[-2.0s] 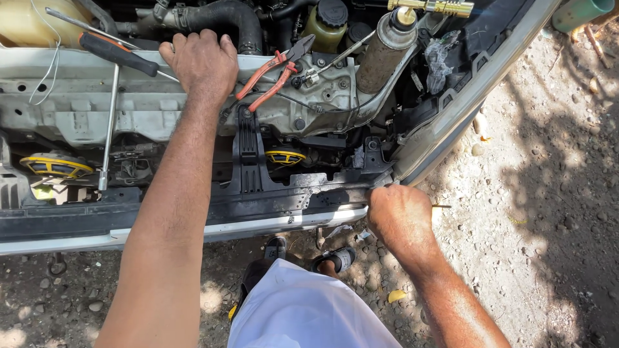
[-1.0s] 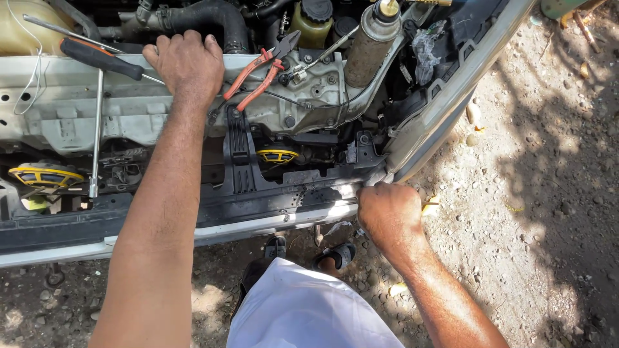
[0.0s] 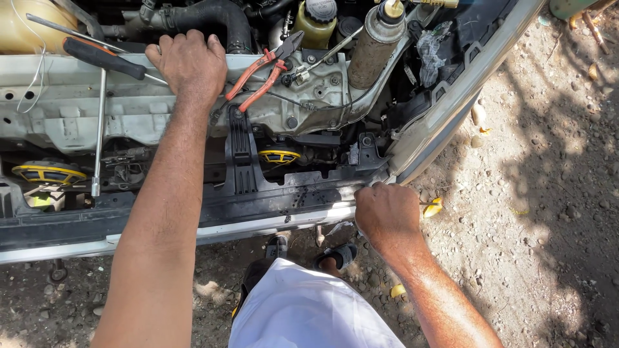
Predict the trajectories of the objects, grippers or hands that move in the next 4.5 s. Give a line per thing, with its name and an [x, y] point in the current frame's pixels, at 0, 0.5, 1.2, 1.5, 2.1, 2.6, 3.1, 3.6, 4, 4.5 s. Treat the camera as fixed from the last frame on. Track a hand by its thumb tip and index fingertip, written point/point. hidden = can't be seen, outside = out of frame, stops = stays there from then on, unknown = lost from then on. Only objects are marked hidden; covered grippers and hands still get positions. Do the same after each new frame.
thin metal rod: [350, 200] [360, 196] [538, 95] [519, 96] [509, 90] [505, 87] [499, 89] [496, 90] stops
left hand: [211, 36]/[198, 47] [210, 34]/[197, 45] [201, 35]/[188, 44] [194, 31]/[181, 44] [184, 30]/[172, 42] stops
right hand: [369, 202]/[370, 208] [387, 197]/[374, 196] [564, 140]/[559, 130] [545, 139]/[545, 125] [530, 131]/[527, 119] [525, 129]/[525, 113] [520, 132]/[519, 113] [515, 132]/[514, 115] [515, 133]/[513, 116] [513, 133]/[510, 119]

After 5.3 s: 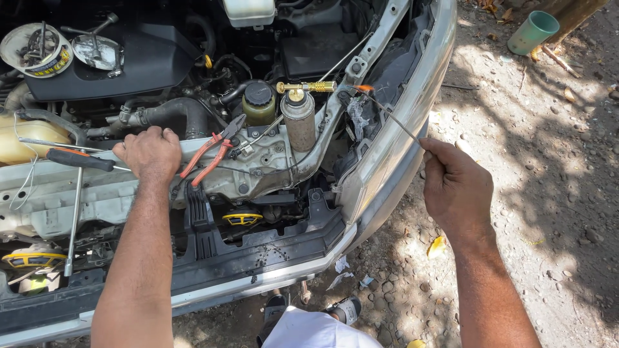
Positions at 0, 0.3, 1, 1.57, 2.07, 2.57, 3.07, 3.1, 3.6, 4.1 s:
thin metal rod: [401, 125] [402, 125] [401, 124] [404, 123] [408, 123] [406, 122] [406, 121] [406, 119] [347, 255] [338, 255]
left hand: [166, 130]/[161, 141] [165, 130]/[161, 142] [165, 130]/[161, 141] [165, 130]/[161, 142] [166, 130]/[161, 141] [166, 130]/[162, 143] [168, 133]/[164, 144] [169, 134]/[165, 143] [171, 144]/[169, 147] [175, 144]/[175, 149]
right hand: [429, 155]/[424, 141] [430, 155]/[424, 142] [430, 154]/[424, 140] [433, 153]/[430, 141] [439, 155]/[435, 142] [436, 154]/[433, 142] [437, 152]/[434, 139] [438, 151]/[434, 139] [377, 259]/[369, 254] [365, 258]/[356, 254]

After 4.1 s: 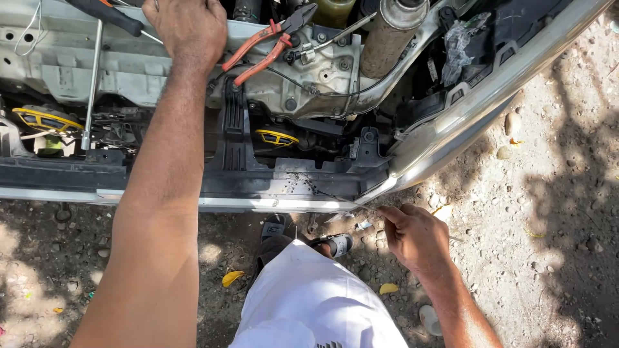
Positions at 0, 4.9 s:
thin metal rod: [360, 205] [339, 203]
left hand: outside/[207, 5] outside
right hand: [388, 218]/[380, 211] [363, 217]/[362, 215]

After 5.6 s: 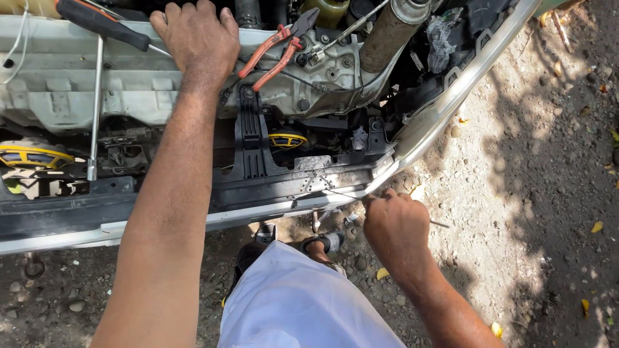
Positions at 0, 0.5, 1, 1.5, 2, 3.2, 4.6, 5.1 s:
thin metal rod: [351, 196] [339, 192] [352, 185] [383, 190] hidden [507, 87] [501, 74] hidden
left hand: [222, 9]/[204, 10] [221, 9]/[203, 8] [221, 6]/[203, 13] [218, 2]/[203, 9] outside/[202, 5] [205, 7]/[193, 14] [219, 5]/[209, 14] unknown
right hand: [374, 198]/[382, 215] [363, 205]/[366, 210] [377, 185]/[367, 184] [409, 212]/[402, 204] [511, 161]/[508, 147] [512, 126]/[510, 113] [505, 117]/[505, 105] unknown

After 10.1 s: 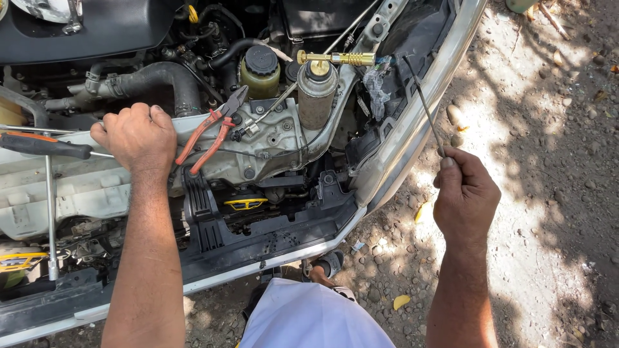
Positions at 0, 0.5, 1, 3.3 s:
thin metal rod: [428, 114] [428, 114] [427, 115] [330, 245]
right hand: [448, 161]/[443, 152] [447, 160]/[442, 152] [446, 161]/[441, 152] [354, 251]/[358, 254]

